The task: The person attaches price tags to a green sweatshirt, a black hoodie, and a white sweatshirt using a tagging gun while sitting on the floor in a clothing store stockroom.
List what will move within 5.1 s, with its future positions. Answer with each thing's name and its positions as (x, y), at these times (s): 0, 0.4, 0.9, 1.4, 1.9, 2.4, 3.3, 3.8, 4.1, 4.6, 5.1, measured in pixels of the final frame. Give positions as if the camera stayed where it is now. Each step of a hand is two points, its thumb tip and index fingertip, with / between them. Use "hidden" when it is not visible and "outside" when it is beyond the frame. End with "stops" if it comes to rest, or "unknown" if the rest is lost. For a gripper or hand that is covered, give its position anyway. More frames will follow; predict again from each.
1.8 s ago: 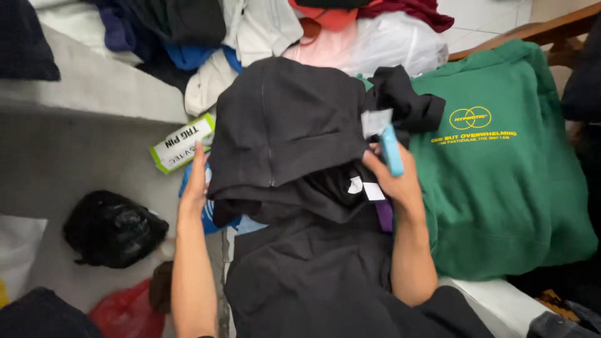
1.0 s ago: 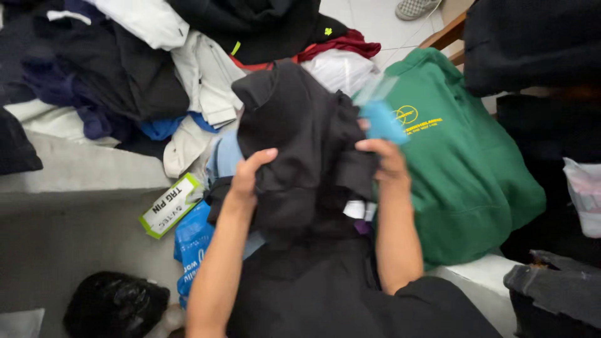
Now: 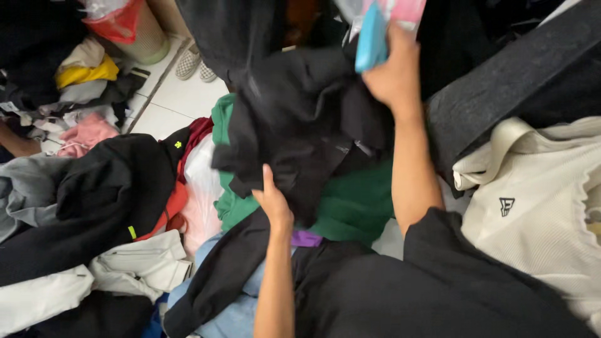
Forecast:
plain black zip hoodie: (305, 131) (307, 145) (304, 155) (318, 153) (334, 122) (319, 124) stops
black hoodie with neon trim: (99, 192) (99, 192) (99, 192) (99, 192) (99, 192) (99, 192) (99, 192) (99, 192) (99, 192) (67, 205) (70, 210)
blue tagging gun: (372, 39) (372, 80) (296, 132) (304, 124) (263, 218) (235, 192) (208, 272) (228, 256) (213, 246) (267, 218) (232, 223)
stack of white paper tags: hidden hidden hidden hidden hidden (222, 220) (199, 274) (198, 295) (154, 286) hidden hidden
left hand: (265, 168)/(253, 166) (275, 194)/(256, 198) (274, 175)/(254, 159) (287, 169)/(270, 156) (232, 276)/(210, 273) (224, 196)/(230, 195) (170, 273)/(187, 271) (165, 296)/(175, 287) (135, 278)/(138, 270) (82, 240)/(83, 262) (108, 242)/(128, 245)
right hand: (367, 56)/(373, 39) (371, 94)/(383, 75) (315, 144)/(307, 118) (311, 122)/(309, 102) (247, 222)/(257, 217) (218, 208)/(223, 208) (194, 285)/(194, 277) (210, 281)/(212, 280) (204, 259)/(210, 263) (263, 239)/(260, 242) (238, 237)/(235, 239)

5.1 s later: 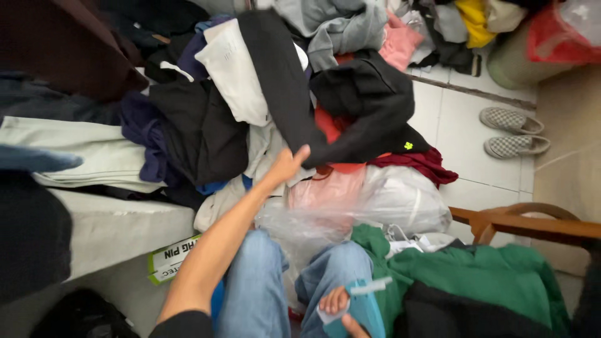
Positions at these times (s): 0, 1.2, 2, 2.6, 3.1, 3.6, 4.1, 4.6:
black hoodie with neon trim: (343, 113) (301, 213) (321, 240) (350, 269) (326, 245) (349, 194) (303, 203) (269, 297)
blue tagging gun: (362, 308) (320, 274) (451, 207) outside outside (383, 334) (487, 262) outside
left hand: (308, 148)/(304, 161) outside outside (361, 309)/(327, 267) (353, 224)/(349, 216) (371, 97)/(378, 89) (196, 211)/(200, 231) outside
right hand: (348, 325)/(343, 313) (298, 267)/(308, 268) (381, 244)/(401, 208) outside outside (343, 327)/(366, 296) (456, 248)/(469, 254) outside/(440, 337)

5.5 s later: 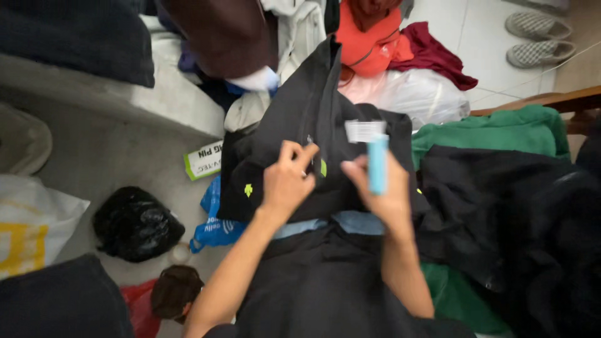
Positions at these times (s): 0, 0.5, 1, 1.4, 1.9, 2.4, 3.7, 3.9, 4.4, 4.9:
black hoodie with neon trim: (315, 146) (323, 143) (327, 143) (323, 142) (319, 151) (319, 150) (323, 138) stops
blue tagging gun: (377, 164) (367, 178) (361, 181) (362, 183) (360, 182) (361, 185) (372, 178) (357, 172) stops
stack of white paper tags: hidden hidden hidden (279, 195) (277, 200) (280, 201) (304, 166) (303, 167) (308, 174) (312, 182)
left hand: (311, 175)/(314, 151) (295, 181)/(295, 184) (292, 195)/(304, 173) (292, 191)/(294, 160) (289, 197)/(293, 167) (287, 194)/(293, 167) (309, 165)/(303, 140) (314, 165)/(304, 145) (298, 158)/(314, 150) (309, 162)/(315, 150)
right hand: (346, 167)/(361, 164) (357, 184)/(370, 176) (352, 188)/(372, 187) (346, 184)/(371, 184) (343, 185)/(369, 189) (342, 184)/(368, 190) (350, 182)/(334, 169) (325, 171)/(331, 165) (327, 167)/(331, 169) (326, 165)/(333, 165)

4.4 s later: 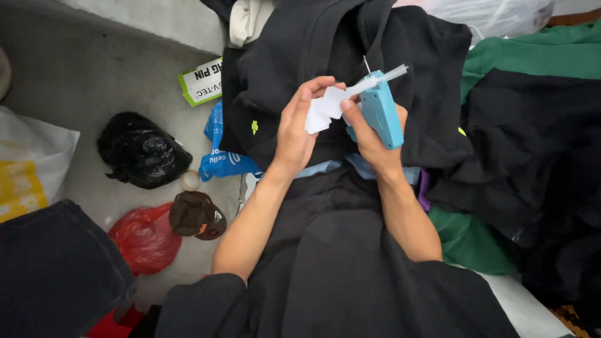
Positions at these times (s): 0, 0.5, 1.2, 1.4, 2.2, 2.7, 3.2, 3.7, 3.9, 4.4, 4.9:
blue tagging gun: (380, 111) (381, 111) (402, 109) (404, 113) (373, 120) (372, 117) (372, 114) (372, 114) (372, 114) (374, 115) (376, 119)
stack of white paper tags: (319, 113) (324, 123) (322, 109) (318, 113) (300, 112) (304, 115) (303, 115) (301, 116) (302, 116) (310, 125) hidden
single white price tag: (333, 100) (333, 106) (352, 102) (356, 98) (331, 81) (336, 86) (335, 85) (334, 85) (334, 85) (346, 94) (353, 103)
left hand: (307, 90)/(329, 78) (322, 97)/(331, 79) (329, 92)/(326, 76) (339, 97)/(344, 84) (328, 88)/(321, 79) (332, 97)/(327, 87) (329, 96)/(324, 88) (327, 95)/(322, 87) (329, 96)/(324, 88) (337, 103)/(334, 93) (343, 118)/(353, 109)
right hand: (345, 104)/(351, 105) (345, 101)/(353, 100) (364, 97)/(374, 97) (369, 98)/(380, 101) (365, 115)/(335, 125) (366, 111)/(337, 121) (366, 108)/(337, 120) (367, 109)/(338, 120) (367, 109)/(338, 120) (366, 112)/(338, 123) (378, 117)/(336, 93)

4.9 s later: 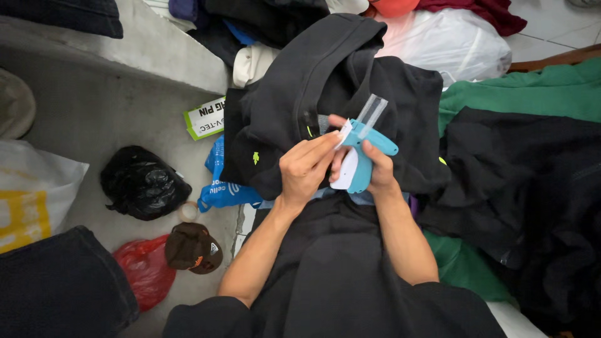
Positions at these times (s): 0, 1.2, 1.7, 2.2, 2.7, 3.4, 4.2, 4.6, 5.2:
black hoodie with neon trim: (333, 99) (334, 103) (330, 106) (333, 103) (335, 107) (335, 112) (336, 109) (335, 104) (337, 103)
blue tagging gun: (364, 146) (407, 167) (393, 153) (363, 151) stops
single white price tag: (344, 132) (380, 147) (375, 129) (339, 134) (340, 138) (340, 134) hidden hidden hidden
left hand: (336, 145)/(343, 137) (322, 162)/(315, 157) (332, 139)/(325, 134) (323, 126)/(323, 120) (321, 127)/(323, 124) (329, 137)/(331, 131) (340, 146)/(345, 133) stops
right hand: (366, 144)/(329, 124) (379, 168)/(376, 146) (376, 149)/(364, 144) (363, 134)/(332, 142) (363, 126)/(335, 164) (361, 131)/(337, 152) (362, 127)/(346, 153) (361, 127)/(340, 153) (359, 128)/(345, 157)

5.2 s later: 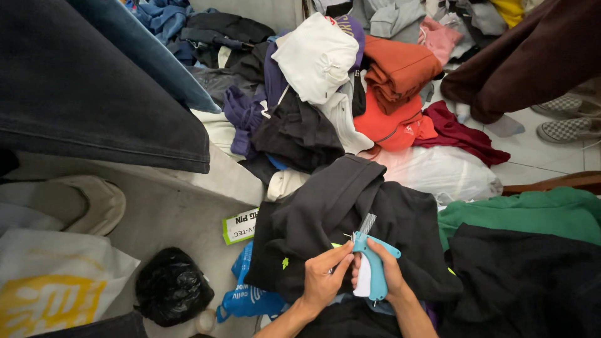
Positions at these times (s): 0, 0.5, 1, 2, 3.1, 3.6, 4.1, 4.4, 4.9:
black hoodie with neon trim: (347, 221) (348, 222) (349, 223) (344, 221) (346, 226) (340, 224) (330, 230) stops
blue tagging gun: (374, 259) (375, 260) (375, 260) (375, 260) (384, 272) (415, 279) (577, 280) (522, 256) (408, 254)
stack of white paper tags: hidden hidden hidden hidden (323, 258) (323, 256) (318, 258) (311, 259) hidden
single white price tag: hidden hidden hidden hidden (359, 262) (333, 260) stops
left hand: (350, 257)/(352, 243) (349, 256)/(353, 244) (349, 256)/(353, 244) (348, 257)/(352, 246) (341, 248)/(326, 229) (341, 248)/(332, 233) (335, 251)/(334, 242) (327, 252)/(324, 242) (299, 261)/(289, 248)
right hand: (368, 241)/(357, 266) (367, 241)/(358, 268) (365, 241)/(361, 269) (371, 242)/(354, 256) (379, 257)/(368, 278) (410, 264)/(393, 278) (567, 266)/(543, 259) (485, 234)/(489, 231) (393, 251)/(401, 249)

